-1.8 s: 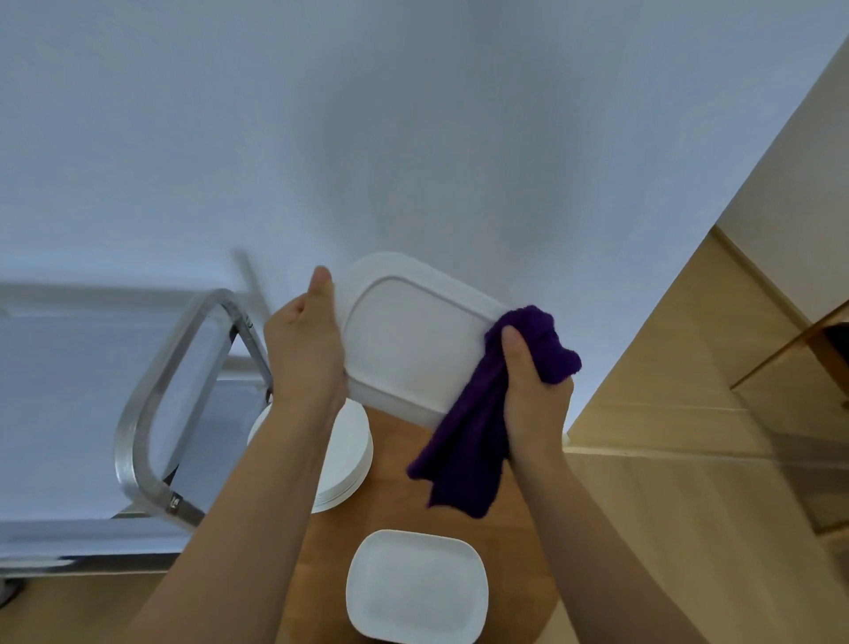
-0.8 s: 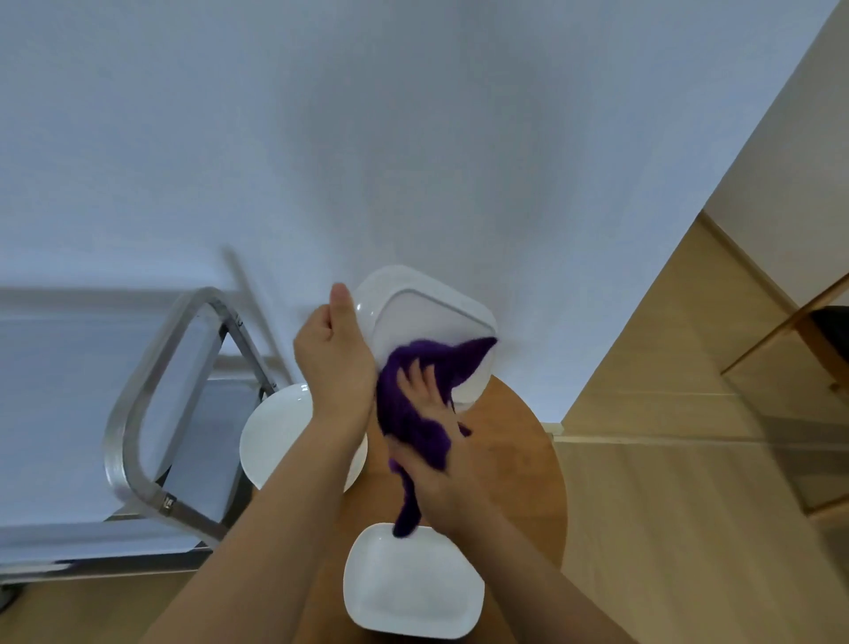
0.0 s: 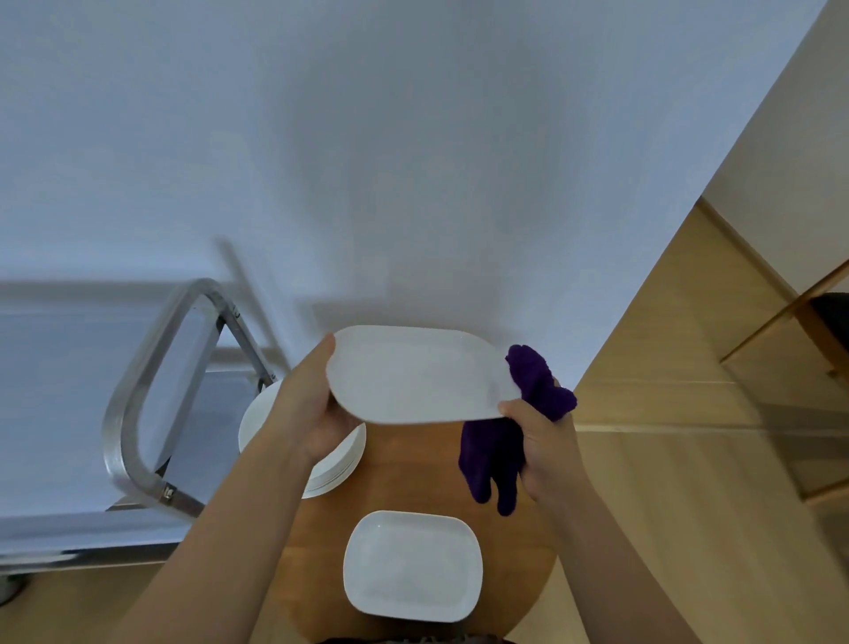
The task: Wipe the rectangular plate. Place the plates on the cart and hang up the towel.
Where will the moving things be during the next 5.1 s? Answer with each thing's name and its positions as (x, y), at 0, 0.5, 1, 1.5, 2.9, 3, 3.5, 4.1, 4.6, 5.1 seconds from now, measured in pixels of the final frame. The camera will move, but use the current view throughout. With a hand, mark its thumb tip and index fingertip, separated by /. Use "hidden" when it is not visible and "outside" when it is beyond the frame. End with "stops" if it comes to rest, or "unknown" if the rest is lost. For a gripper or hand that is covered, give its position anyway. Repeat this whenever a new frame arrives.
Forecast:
white rectangular plate: (422, 376) (448, 386) (413, 410) (411, 504) (406, 532) (407, 532) (378, 522) (53, 621) outside outside
stack of white rectangular plates: (413, 566) (413, 566) (413, 566) (413, 566) (409, 547) (410, 546) (381, 529) (60, 626) outside outside
purple towel: (508, 428) (425, 394) (498, 450) (489, 466) (472, 480) stops
left hand: (337, 332)/(370, 334) (369, 344)/(394, 347) (333, 366)/(354, 367) (354, 471)/(370, 471) (358, 517)/(372, 525) (358, 517)/(372, 524) (307, 522)/(325, 523) outside/(28, 587) outside outside
right hand: (496, 402)/(500, 378) (390, 417)/(390, 361) (493, 408)/(499, 387) (492, 449)/(486, 442) (467, 523)/(447, 532) (468, 522)/(447, 531) (435, 474)/(424, 489) (216, 474)/(222, 469) outside outside

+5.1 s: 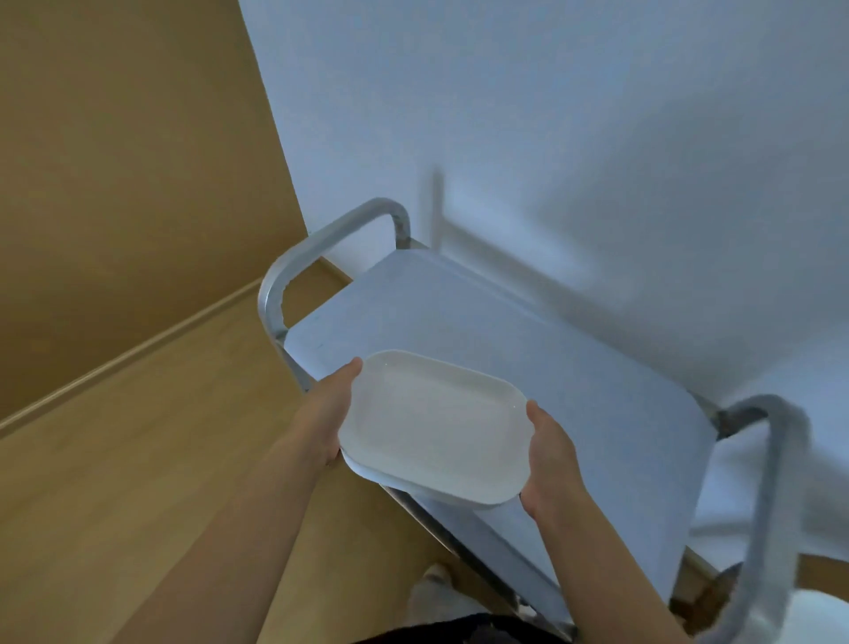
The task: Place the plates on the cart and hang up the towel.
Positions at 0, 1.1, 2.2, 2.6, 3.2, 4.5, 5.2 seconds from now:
white rectangular plate: (436, 425) (407, 307) stops
stack of white rectangular plates: (435, 433) (408, 321) (405, 315) stops
stack of white round plates: (815, 620) (815, 620) (815, 620) (815, 620) (815, 620) outside outside
left hand: (362, 354)/(365, 362) (376, 274)/(380, 286) (624, 605)/(639, 584) outside outside/(708, 630) (777, 633)/(758, 623) (797, 605)/(784, 619)
right hand: (524, 402)/(513, 406) (459, 316)/(448, 314) outside outside outside outside outside

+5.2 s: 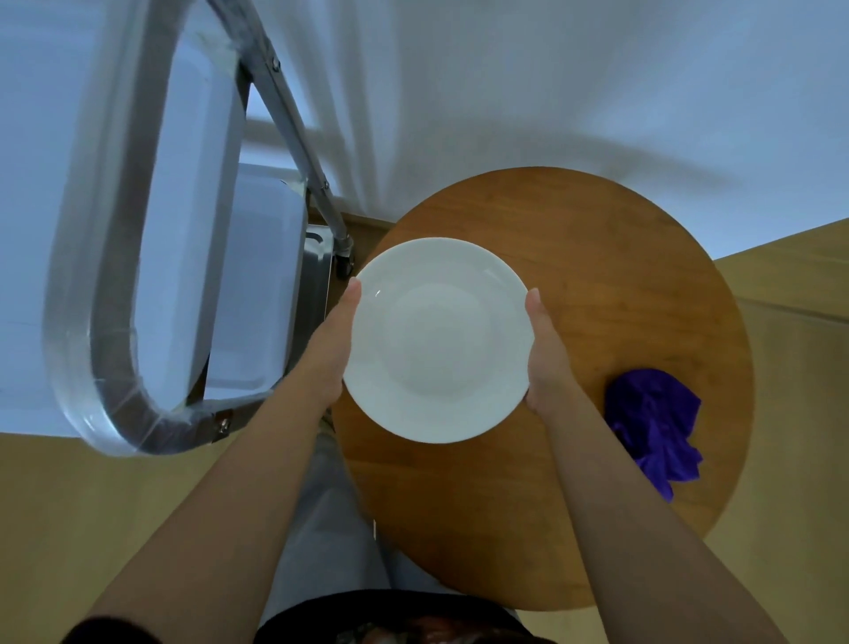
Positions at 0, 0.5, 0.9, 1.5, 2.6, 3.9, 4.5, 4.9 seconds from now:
stack of white round plates: (439, 340) (436, 339) (442, 372) (402, 494) outside (30, 221) outside outside
left hand: (361, 274)/(384, 288) (350, 296)/(382, 300) (340, 317)/(381, 330) (212, 440)/(275, 432) outside outside (17, 331)/(129, 257) (574, 534)/(573, 472)
right hand: (528, 291)/(488, 297) (525, 309)/(492, 305) (536, 329)/(488, 331) (579, 492)/(491, 471) outside outside (251, 351)/(213, 347) (618, 508)/(604, 495)

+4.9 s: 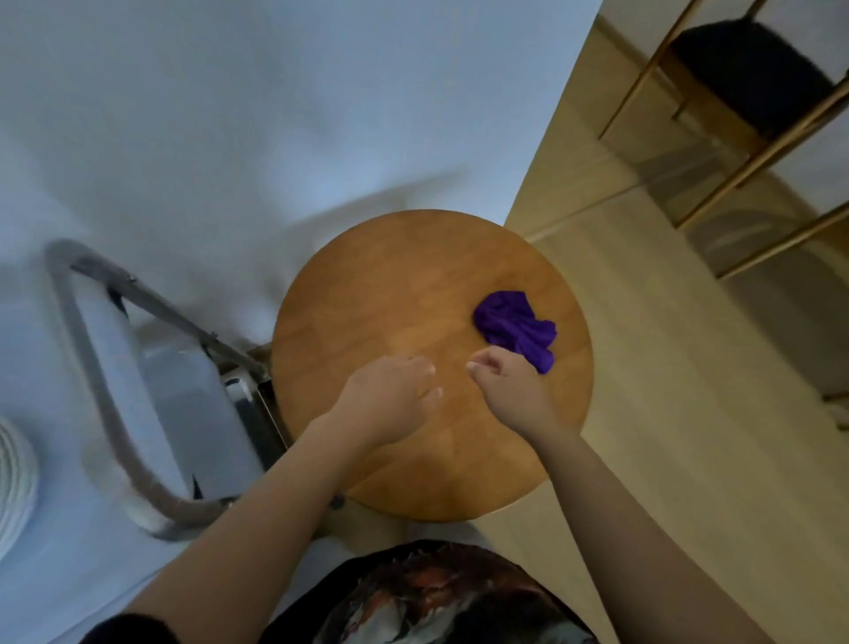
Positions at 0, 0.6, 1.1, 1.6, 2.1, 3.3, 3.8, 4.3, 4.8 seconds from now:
purple towel: (515, 328) (512, 323) (462, 339) (314, 412) (89, 495) (160, 419) (104, 550) (110, 499) (60, 487)
left hand: (442, 381)/(436, 360) (483, 375)/(474, 368) (473, 387)/(438, 323) (283, 332)/(307, 348) (28, 443)/(87, 444) outside (110, 504)/(95, 444) outside outside
right hand: (467, 360)/(464, 362) (504, 348)/(517, 335) (470, 319)/(463, 330) (299, 363)/(322, 340) (27, 490)/(1, 518) (165, 258)/(133, 270) (42, 432)/(10, 428) (155, 438)/(161, 419) (72, 519)/(115, 463)

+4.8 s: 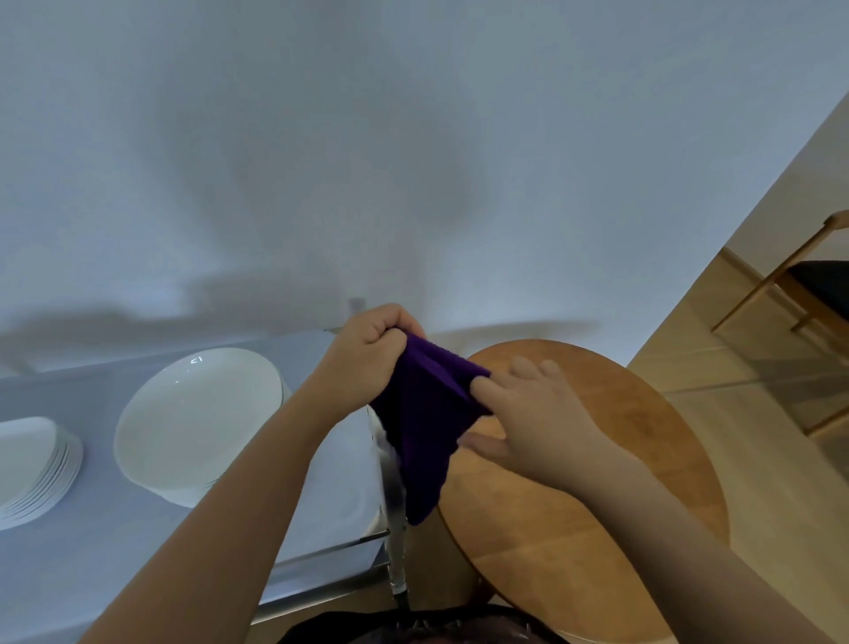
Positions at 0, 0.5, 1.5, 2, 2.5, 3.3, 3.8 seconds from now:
purple towel: (427, 412) (448, 404) (453, 474) (476, 407) (438, 367) (383, 411) (372, 389)
left hand: (389, 337)/(422, 346) (486, 369)/(473, 378) (421, 383)/(441, 393) (420, 390)/(418, 363) (408, 389)/(400, 393) (345, 410)/(318, 403) (381, 410)/(363, 381)
right hand: (452, 423)/(470, 403) (494, 334)/(520, 307) (466, 409)/(457, 407) (505, 376)/(508, 312) (443, 316)/(431, 322) (318, 362)/(311, 343) (352, 344)/(379, 335)

